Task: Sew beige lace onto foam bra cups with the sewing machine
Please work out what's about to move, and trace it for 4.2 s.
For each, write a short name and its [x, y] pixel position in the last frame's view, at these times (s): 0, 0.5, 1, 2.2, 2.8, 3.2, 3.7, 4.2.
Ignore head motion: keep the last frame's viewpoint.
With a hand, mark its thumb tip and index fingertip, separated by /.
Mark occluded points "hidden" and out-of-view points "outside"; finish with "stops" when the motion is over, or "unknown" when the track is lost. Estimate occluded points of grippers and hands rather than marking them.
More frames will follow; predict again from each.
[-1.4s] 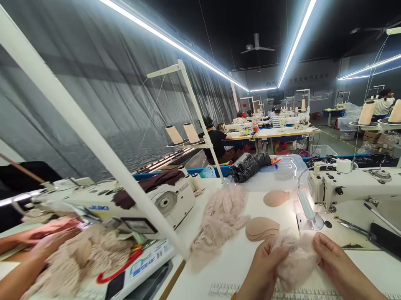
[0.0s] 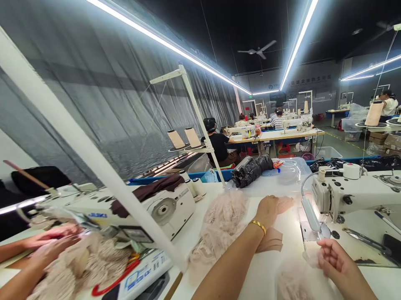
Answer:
beige lace bra panel: [298, 279] [307, 289] [313, 282] [293, 226] [296, 221] [295, 222] [300, 224] [309, 236]
thin beige bra cup piece: [284, 203] [296, 259] [298, 268] [312, 244] hidden hidden hidden [318, 249]
left hand: [284, 202]/[280, 203] [287, 247]/[288, 248] unknown
right hand: [317, 253]/[317, 245] [323, 245]/[317, 242] [322, 255]/[313, 247] [331, 246]/[319, 249] [335, 253]/[317, 251] [337, 253]/[320, 249] [336, 248]/[320, 244] [336, 246]/[318, 238]

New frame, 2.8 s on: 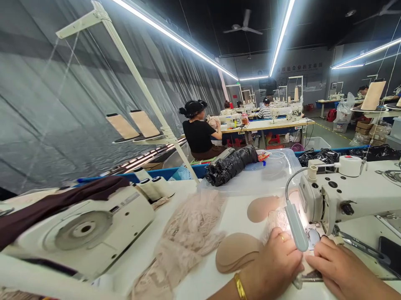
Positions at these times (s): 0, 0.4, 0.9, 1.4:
beige lace bra panel: [282, 228] [280, 228] [286, 230] [297, 245]
left hand: [302, 263]/[298, 264] [304, 265]/[302, 258] [305, 259]/[298, 256] [303, 245]/[300, 246]
right hand: [327, 266]/[306, 265] [329, 264]/[309, 260] [328, 258]/[309, 254] [327, 255]/[307, 245]

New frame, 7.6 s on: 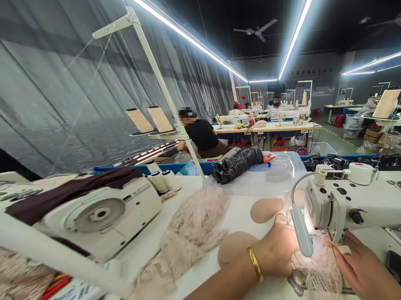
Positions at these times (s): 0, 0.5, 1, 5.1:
beige lace bra panel: [315, 265] [313, 267] [309, 256] [307, 251]
thin beige bra cup piece: [296, 204] [298, 204] [293, 210] [290, 213]
right hand: [337, 253]/[326, 245] [338, 260]/[324, 253] [333, 259]/[315, 255] [333, 252]/[324, 246]

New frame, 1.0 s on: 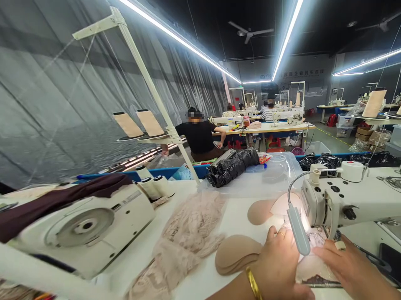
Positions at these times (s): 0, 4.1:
left hand: [318, 298]/[306, 253] [294, 252]/[294, 257]
right hand: [330, 255]/[313, 252] [330, 248]/[321, 244]

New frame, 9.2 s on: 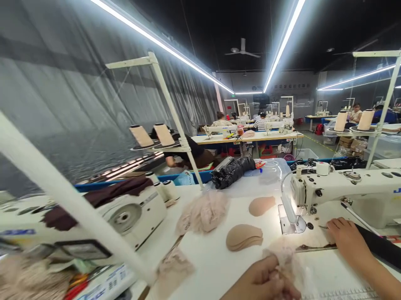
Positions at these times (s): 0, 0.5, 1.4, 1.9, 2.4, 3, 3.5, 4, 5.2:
beige lace bra panel: [264, 280] [288, 279] [290, 271] [288, 297] [277, 281] [276, 276] [286, 277] [288, 278] [269, 233]
thin beige bra cup piece: hidden hidden hidden hidden [264, 206] [263, 205] [283, 269] [285, 272] [275, 235]
dark metal scissors: [335, 231] [297, 262] [343, 244] stops
metal tweezers: [310, 247] [310, 247] [312, 250] [330, 245] stops
right hand: [331, 228]/[326, 232] [309, 267]/[301, 265] [322, 262]/[316, 256] [291, 268]/[292, 270] [290, 242]/[293, 252] [292, 242]/[293, 251] [293, 243]/[293, 253] [295, 246]/[298, 255] [296, 243]/[291, 250]

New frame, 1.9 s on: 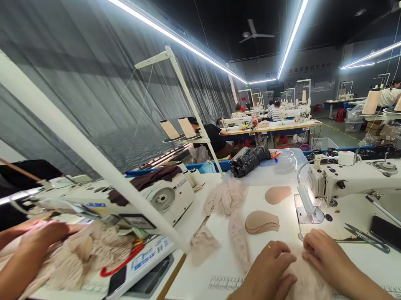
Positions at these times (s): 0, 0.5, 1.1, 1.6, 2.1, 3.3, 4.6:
beige lace bra panel: [304, 279] [293, 263] [292, 258] [301, 261] [303, 263] [285, 220] [288, 216]
thin beige bra cup piece: hidden [279, 194] [278, 193] [299, 254] [300, 257] [291, 222] [303, 225]
left hand: [291, 282]/[296, 263] [281, 205]/[283, 196] [271, 190]/[274, 191] [292, 257]/[286, 253] [291, 258]/[287, 254] [288, 238]/[280, 238] [309, 232]/[306, 233]
right hand: [307, 254]/[308, 256] [305, 230]/[309, 239] [308, 230]/[309, 238] [309, 231]/[309, 241] [311, 234]/[314, 243] [312, 231]/[307, 238] [327, 231]/[311, 229]

